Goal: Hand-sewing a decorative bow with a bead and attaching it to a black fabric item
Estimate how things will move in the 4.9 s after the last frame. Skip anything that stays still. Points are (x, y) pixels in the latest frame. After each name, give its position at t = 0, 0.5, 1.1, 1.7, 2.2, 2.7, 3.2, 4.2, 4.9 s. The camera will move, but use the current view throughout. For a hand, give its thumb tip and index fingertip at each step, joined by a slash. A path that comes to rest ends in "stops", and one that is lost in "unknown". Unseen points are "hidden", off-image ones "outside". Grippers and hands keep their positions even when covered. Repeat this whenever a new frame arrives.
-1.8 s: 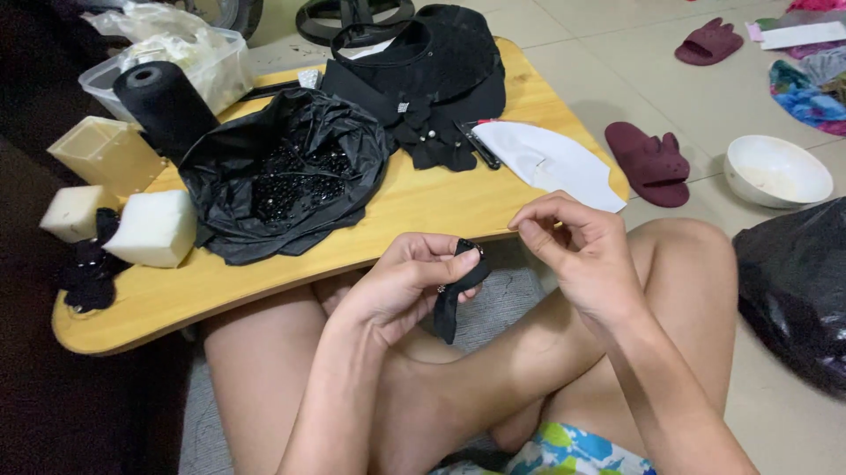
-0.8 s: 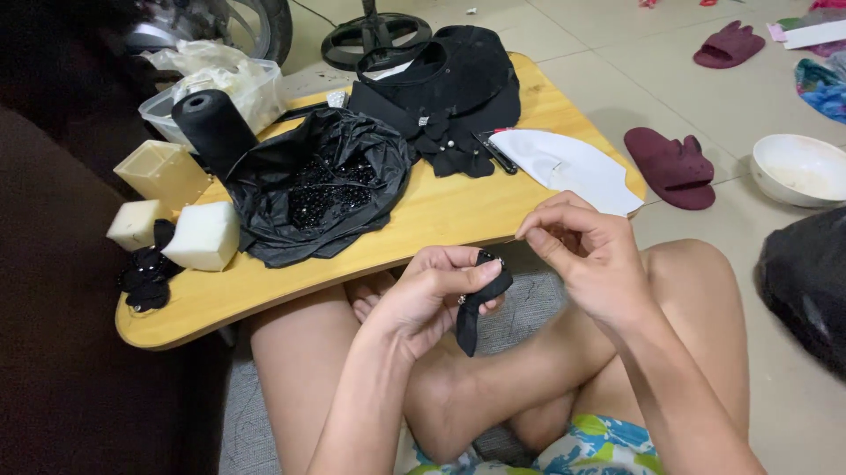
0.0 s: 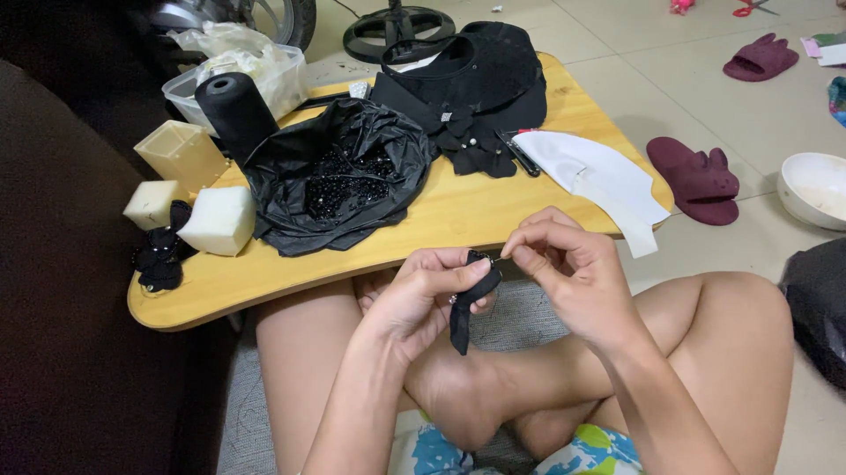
black fabric bow with rhinestone: (468, 297) (465, 299) (468, 301) (469, 302) (469, 302) (471, 296) (449, 284) stops
right hand: (513, 249)/(503, 252) (509, 250)/(500, 256) (512, 251)/(503, 255) (513, 252)/(505, 256) (512, 250)/(505, 257) (519, 245)/(509, 254) (502, 233)/(496, 242) stops

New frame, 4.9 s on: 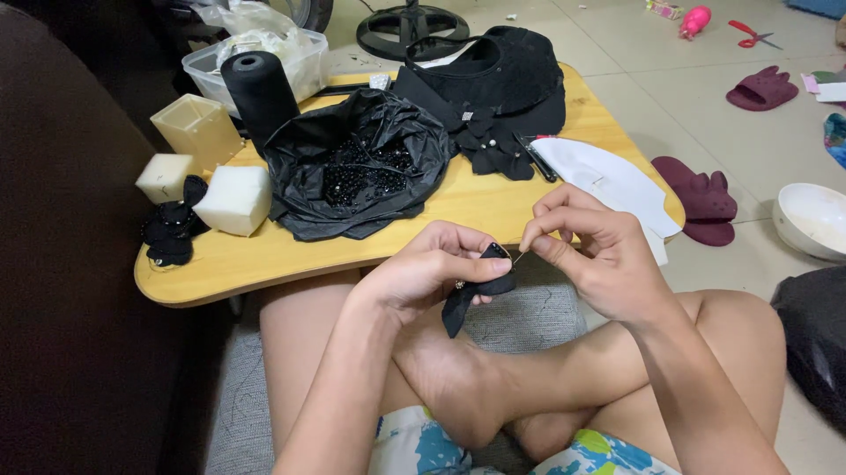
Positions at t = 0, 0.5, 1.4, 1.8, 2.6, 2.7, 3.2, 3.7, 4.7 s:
black fabric bow with rhinestone: (468, 286) (471, 296) (467, 283) (457, 263) (399, 248) (423, 246) (485, 262) (491, 278) (472, 281)
threaded sewing needle: (518, 256) (519, 269) (494, 258) (546, 234) (686, 232) (644, 220) (516, 235) (526, 239) (523, 250)
left hand: (501, 268)/(496, 276) (502, 280)/(501, 283) (484, 254)/(494, 256) (463, 226)/(475, 228) (403, 218)/(403, 204) (430, 222)/(427, 207) (506, 238)/(495, 217) (506, 240)/(498, 235) (473, 249)/(471, 240)
right hand: (527, 241)/(521, 248) (524, 251)/(519, 260) (499, 283)/(495, 252) (596, 222)/(593, 222) (718, 215)/(703, 229) (664, 213)/(648, 212) (516, 231)/(514, 238) (519, 238)/(522, 241) (530, 255)/(526, 266)

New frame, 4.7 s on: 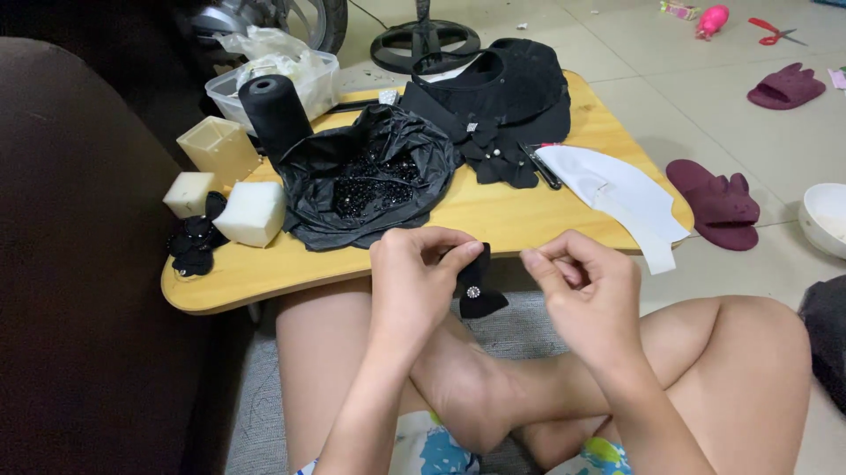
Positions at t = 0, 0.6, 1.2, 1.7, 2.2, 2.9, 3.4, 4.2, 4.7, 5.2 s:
black fabric bow with rhinestone: (476, 284) (470, 282) (471, 285) (322, 282) (245, 304) (216, 257) (228, 260) (220, 272) stops
threaded sewing needle: (526, 252) (541, 247) (552, 242) (588, 220) (498, 217) (395, 187) (372, 185) (391, 172) stops
left hand: (476, 252)/(474, 243) (467, 248)/(468, 248) (474, 254)/(474, 257) (301, 245)/(304, 245) (206, 271)/(210, 272) (173, 223)/(174, 220) (181, 217)/(167, 208) (366, 181)/(358, 186) (378, 187)/(374, 187) (383, 180)/(379, 188)
right hand: (533, 257)/(530, 268) (549, 249)/(546, 259) (559, 243)/(553, 257) (599, 212)/(571, 218) (506, 210)/(498, 213) (404, 184)/(397, 186) (388, 191)/(378, 187) (398, 180)/(397, 176) (403, 180)/(400, 175) (406, 180)/(402, 174)

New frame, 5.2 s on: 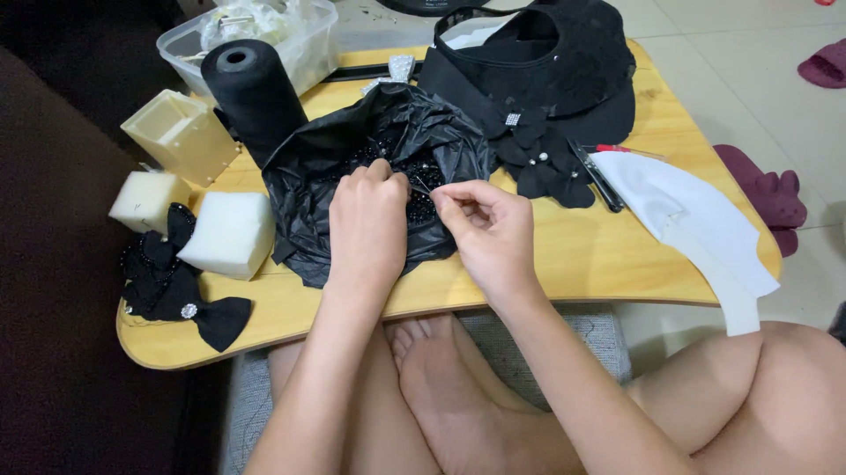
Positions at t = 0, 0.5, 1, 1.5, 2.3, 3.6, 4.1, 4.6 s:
left hand: (404, 190)/(399, 202) (400, 178)/(401, 187) (412, 184)/(384, 160) (415, 181)/(396, 156) (414, 180)/(401, 157) (418, 182)/(396, 150) stops

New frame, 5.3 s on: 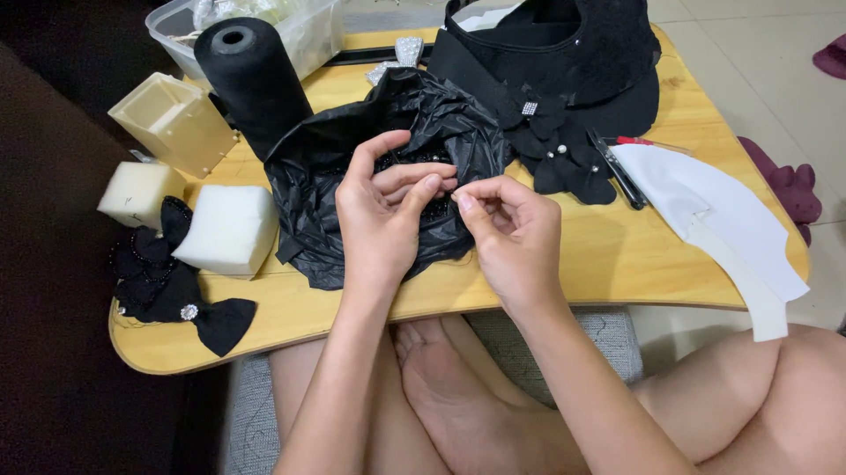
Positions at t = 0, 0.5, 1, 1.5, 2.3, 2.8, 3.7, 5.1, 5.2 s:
small black bead: (446, 186) (452, 187) (453, 184) (449, 182) (451, 183) (464, 184) (461, 189) (448, 196) (450, 195)
left hand: (433, 178)/(406, 134) (446, 191)/(393, 136) (439, 179)/(427, 156) (433, 176)/(435, 161) (437, 179)/(425, 153) (401, 165)/(400, 143) (409, 183)/(399, 195) (430, 181)/(413, 154) (428, 180)/(411, 155)
right hand: (460, 198)/(453, 193) (461, 199)/(457, 196) (466, 197)/(460, 194) (464, 200)/(458, 197) (464, 199)/(459, 196) (473, 192)/(463, 177) (465, 192)/(460, 185) (454, 200)/(449, 191) (456, 200)/(450, 192)

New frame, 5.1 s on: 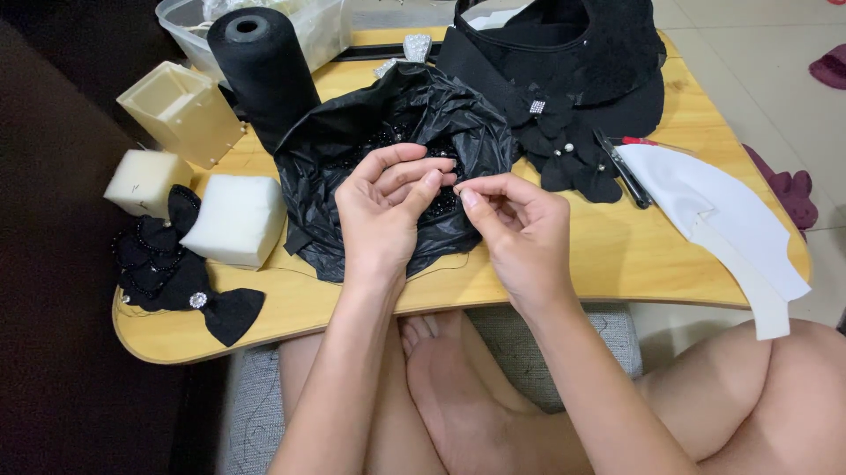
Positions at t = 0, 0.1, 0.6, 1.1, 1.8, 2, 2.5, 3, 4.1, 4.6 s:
left hand: (439, 177)/(421, 150) (437, 176)/(420, 151) (452, 188)/(423, 148) (416, 189)/(411, 188) (426, 201)/(420, 202) (425, 200)/(420, 202) (407, 164)/(411, 169) (455, 165)/(432, 159) stops

